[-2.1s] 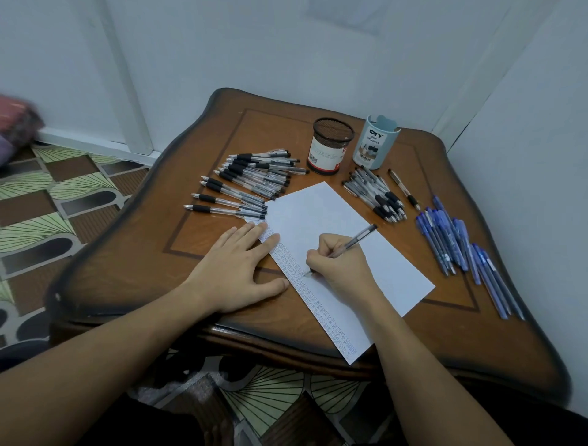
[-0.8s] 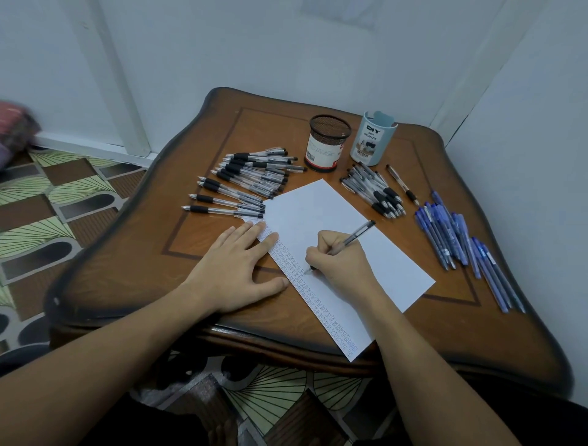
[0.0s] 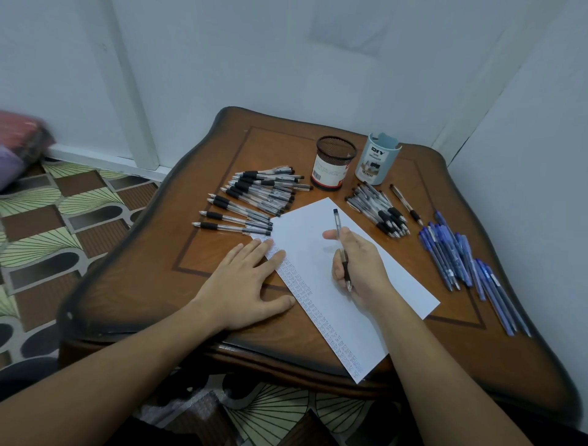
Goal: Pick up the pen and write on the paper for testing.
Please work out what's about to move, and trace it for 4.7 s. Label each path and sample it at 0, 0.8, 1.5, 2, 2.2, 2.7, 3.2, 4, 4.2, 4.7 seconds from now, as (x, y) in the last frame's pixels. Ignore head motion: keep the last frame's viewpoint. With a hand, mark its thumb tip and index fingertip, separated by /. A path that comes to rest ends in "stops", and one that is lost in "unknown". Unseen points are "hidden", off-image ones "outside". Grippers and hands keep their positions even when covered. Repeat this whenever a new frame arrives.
clear pen with black grip: hidden hidden (270, 194) (327, 167) (350, 201) (351, 242) (359, 241) (360, 266) (356, 267) (349, 269)
right hand: (343, 227)/(321, 236) (373, 187)/(370, 185) (291, 205)/(290, 199) (357, 175)/(349, 176) (386, 184)/(366, 185) (345, 213)/(350, 195) (364, 212)/(358, 213) (314, 267)/(327, 277) (310, 276)/(329, 281) (313, 279)/(336, 287)

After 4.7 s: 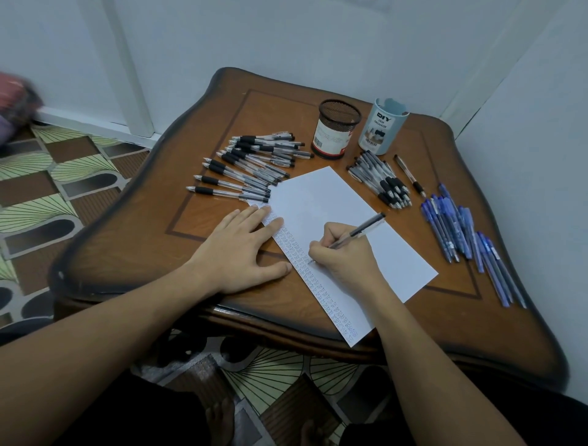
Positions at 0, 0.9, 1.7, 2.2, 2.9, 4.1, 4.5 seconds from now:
clear pen with black grip: (348, 237) (349, 236) (350, 235) (365, 221) (352, 203) hidden hidden
clear pen with black grip: hidden hidden hidden hidden hidden (267, 162) (292, 155)
left hand: (291, 264)/(285, 213) (291, 264)/(286, 214) (291, 263)/(286, 214) (291, 263)/(286, 214) (291, 261)/(287, 211) (291, 259)/(284, 206) (291, 259)/(279, 203)
right hand: (311, 247)/(335, 255) (314, 247)/(339, 253) (316, 247)/(341, 251) (351, 206)/(340, 224) (354, 181)/(339, 183) (285, 169)/(280, 169) (321, 149)/(317, 146)

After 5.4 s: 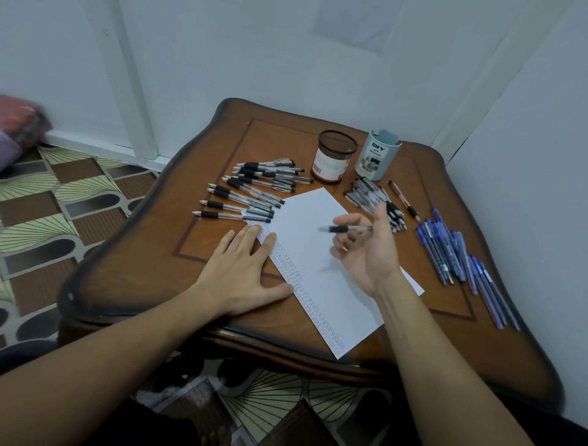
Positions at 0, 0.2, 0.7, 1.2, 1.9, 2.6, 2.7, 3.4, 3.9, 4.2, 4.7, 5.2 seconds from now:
clear pen with black grip: (358, 228) (340, 243) (342, 255) (339, 258) (341, 258) (340, 258) (342, 257) (341, 259) (339, 259) (364, 249) (345, 236) (382, 176)
right hand: (374, 203)/(335, 219) (339, 222)/(322, 240) (302, 254)/(324, 270) (302, 262)/(325, 275) (306, 261)/(327, 274) (308, 261)/(330, 273) (309, 260)/(330, 273) (307, 261)/(330, 275) (306, 263)/(329, 275) (334, 235)/(333, 257) (338, 215)/(323, 223) (389, 190)/(380, 175)

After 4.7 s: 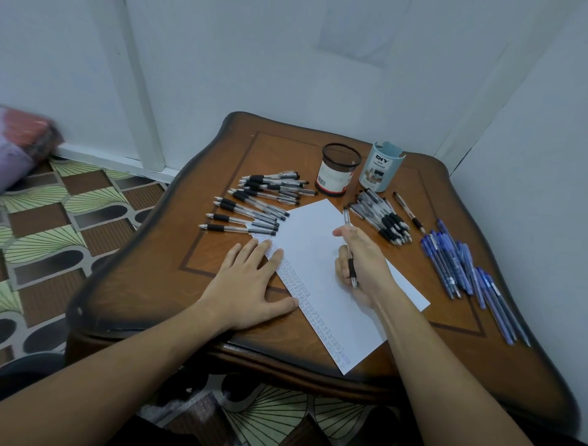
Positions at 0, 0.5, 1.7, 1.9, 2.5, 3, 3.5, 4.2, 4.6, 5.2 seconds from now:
clear pen with black grip: (350, 248) (386, 188) hidden hidden hidden hidden hidden hidden hidden hidden
clear pen with black grip: (256, 205) (256, 205) (274, 213) (293, 215) (359, 253) (355, 260) (350, 273) (348, 273) (349, 274) (353, 274)
right hand: (343, 227)/(328, 235) (393, 201)/(384, 187) (295, 219)/(294, 217) (314, 220)/(315, 221) (361, 203)/(357, 203) (347, 240)/(333, 258) (316, 276)/(337, 289) (315, 279)/(340, 290) (316, 280)/(341, 288) (320, 279)/(345, 287)

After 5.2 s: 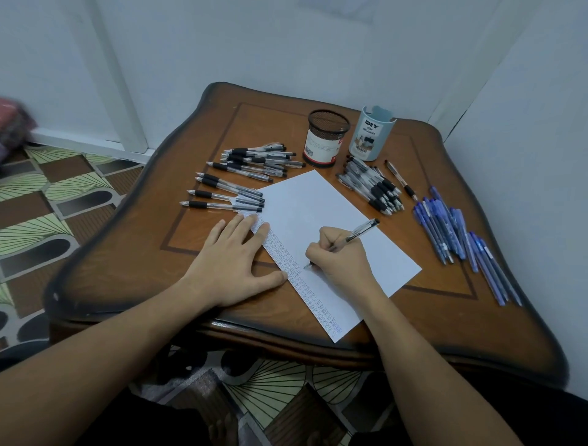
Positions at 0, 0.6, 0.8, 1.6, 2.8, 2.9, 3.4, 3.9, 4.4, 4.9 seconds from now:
clear pen with black grip: (343, 244) (358, 235) (350, 230) (358, 171) hidden hidden hidden hidden hidden hidden
clear pen with black grip: (230, 184) (230, 184) (230, 184) (230, 184) (242, 188) (250, 185) (338, 188) (333, 215) (332, 235) (324, 240)
white sheet of paper: (325, 247) (325, 247) (325, 247) (325, 247) (325, 247) (325, 247) (323, 245) (315, 244) stops
left hand: (286, 272)/(270, 219) (285, 272)/(271, 219) (286, 272)/(272, 218) (285, 269)/(269, 215) (285, 267)/(266, 214) (284, 267)/(264, 214) (268, 266)/(258, 212) (263, 261)/(249, 211) stops
right hand: (309, 252)/(334, 258) (321, 232)/(332, 246) (350, 203)/(326, 221) (357, 178)/(345, 173) (272, 188)/(268, 187) (282, 183)/(279, 182) (347, 177)/(352, 182) (329, 207)/(335, 216) (291, 218)/(300, 241) (292, 244)/(314, 255)

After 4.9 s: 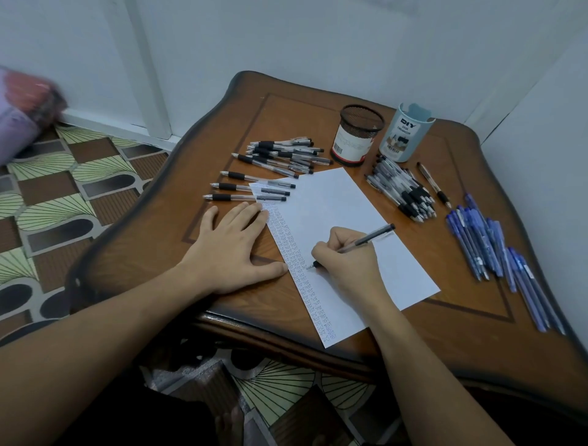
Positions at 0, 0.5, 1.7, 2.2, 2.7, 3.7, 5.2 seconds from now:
clear pen with black grip: (352, 246) (350, 247) (358, 247) (361, 243) (353, 225) hidden hidden
clear pen with black grip: (258, 179) (258, 179) (258, 179) (258, 179) (258, 179) (258, 179) (367, 218)
right hand: (317, 247)/(340, 261) (313, 249)/(338, 263) (320, 247)/(346, 259) (326, 242)/(344, 255) (350, 197)/(335, 208) (344, 169)/(332, 165) (364, 177)/(359, 165)

